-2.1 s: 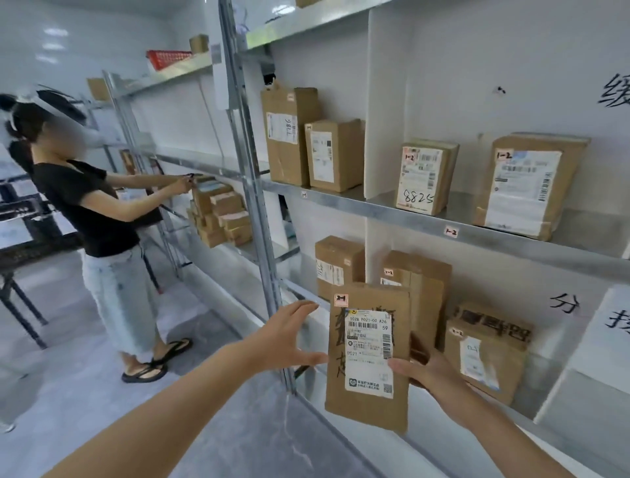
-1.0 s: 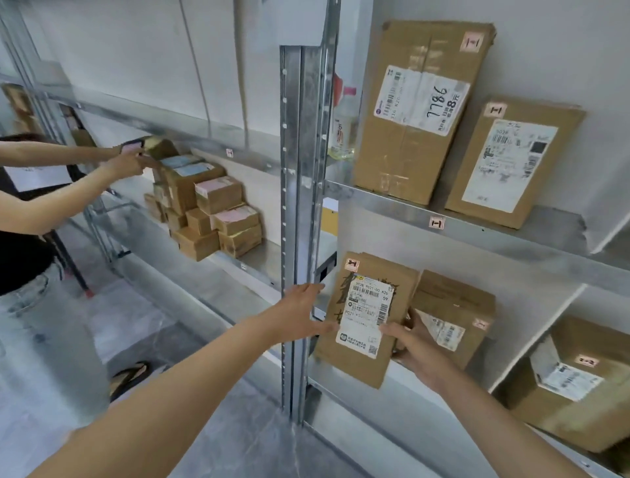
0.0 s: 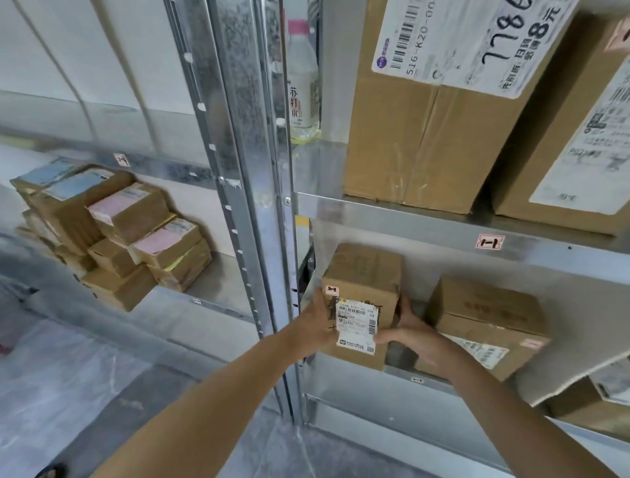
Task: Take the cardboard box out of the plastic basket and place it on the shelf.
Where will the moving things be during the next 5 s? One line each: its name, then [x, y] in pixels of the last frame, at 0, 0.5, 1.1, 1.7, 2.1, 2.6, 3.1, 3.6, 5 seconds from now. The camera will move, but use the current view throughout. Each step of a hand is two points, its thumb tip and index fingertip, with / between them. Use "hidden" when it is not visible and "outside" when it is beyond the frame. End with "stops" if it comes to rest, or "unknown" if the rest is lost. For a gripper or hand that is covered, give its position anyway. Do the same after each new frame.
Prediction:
left hand: [341, 334]/[333, 290] [328, 337]/[330, 301] [389, 392]/[393, 353] outside unknown
right hand: [371, 346]/[389, 286] [367, 353]/[392, 313] [420, 404]/[445, 366] outside unknown

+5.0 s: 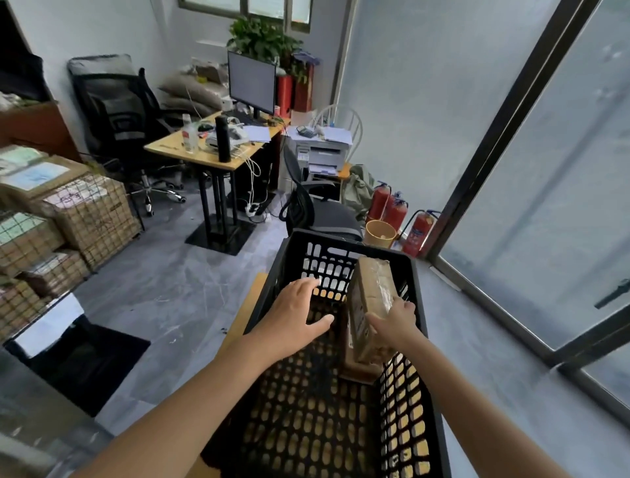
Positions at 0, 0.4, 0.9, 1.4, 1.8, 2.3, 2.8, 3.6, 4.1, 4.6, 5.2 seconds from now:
flat cardboard box with red-printed tape: [372, 307] [371, 306] [359, 325] [333, 376] [347, 335] [339, 376] outside hidden hidden hidden hidden
left hand: [333, 313]/[318, 273] [343, 315]/[331, 276] [350, 324]/[341, 265] [342, 386]/[335, 330] [337, 332]/[314, 295] [278, 417]/[237, 367] outside unknown
right hand: [366, 312]/[396, 296] [358, 331]/[395, 309] [379, 321]/[387, 271] [363, 361]/[349, 299] [383, 348]/[375, 299] [370, 401]/[354, 348] outside unknown

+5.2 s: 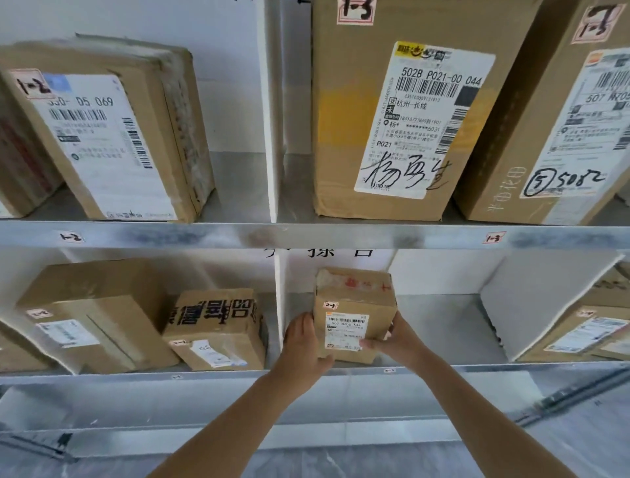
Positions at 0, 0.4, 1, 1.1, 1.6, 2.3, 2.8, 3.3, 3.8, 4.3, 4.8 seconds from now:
left hand: [336, 347]/[318, 311] [342, 393]/[324, 349] outside outside outside outside outside outside outside outside outside
right hand: [362, 350]/[373, 312] [387, 379]/[399, 347] outside outside unknown

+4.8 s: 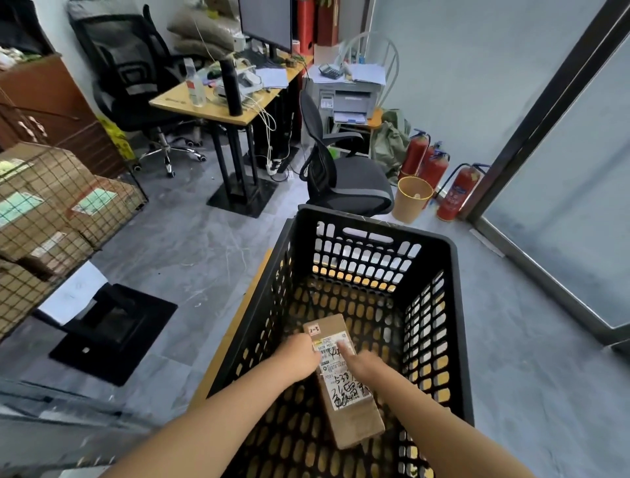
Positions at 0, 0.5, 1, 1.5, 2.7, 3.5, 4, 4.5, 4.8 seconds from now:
narrow cardboard box with handwritten label: [343, 379] [333, 364] [349, 324] [286, 408] hidden hidden hidden hidden hidden
left hand: [319, 350]/[317, 353] [323, 349]/[311, 340] [323, 322]/[316, 320] outside/[172, 461] unknown
right hand: [337, 339]/[360, 356] [331, 351]/[339, 364] [349, 353]/[367, 318] [313, 470]/[301, 375] unknown

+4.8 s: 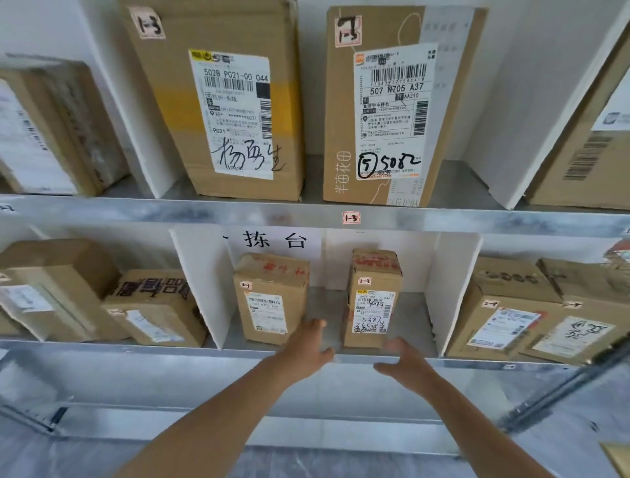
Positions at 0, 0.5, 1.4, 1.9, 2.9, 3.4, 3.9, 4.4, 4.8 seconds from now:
left hand: [334, 344]/[322, 316] [159, 382]/[158, 334] outside outside outside outside outside outside outside
right hand: [374, 367]/[382, 348] [199, 380]/[218, 330] outside outside outside outside outside outside outside

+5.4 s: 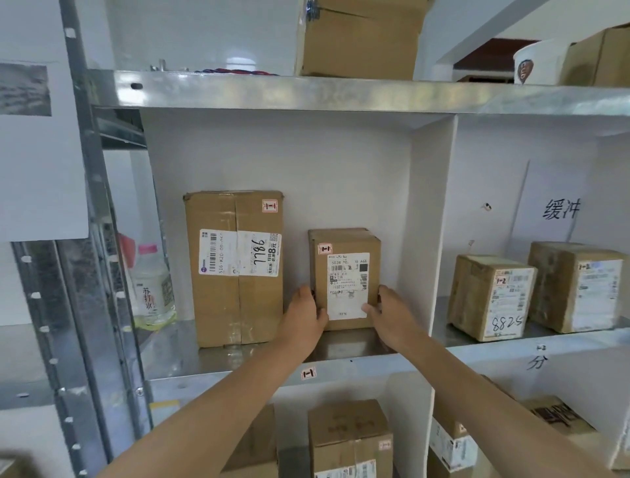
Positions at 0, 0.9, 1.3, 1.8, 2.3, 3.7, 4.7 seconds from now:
small cardboard box marked 8825: [492, 298] [492, 298] [492, 298] [492, 298] [492, 298] [467, 279] [476, 280]
left hand: [324, 306]/[314, 296] [352, 319]/[343, 303] [449, 330]/[439, 307] [520, 325]/[496, 308] [501, 320]/[474, 310] [463, 316]/[447, 304] [576, 308]/[535, 291]
right hand: [363, 304]/[366, 296] [385, 346]/[393, 315] [474, 344]/[481, 319] [582, 328]/[580, 302] [523, 319]/[517, 305] [492, 313]/[485, 288] [605, 292]/[627, 278]

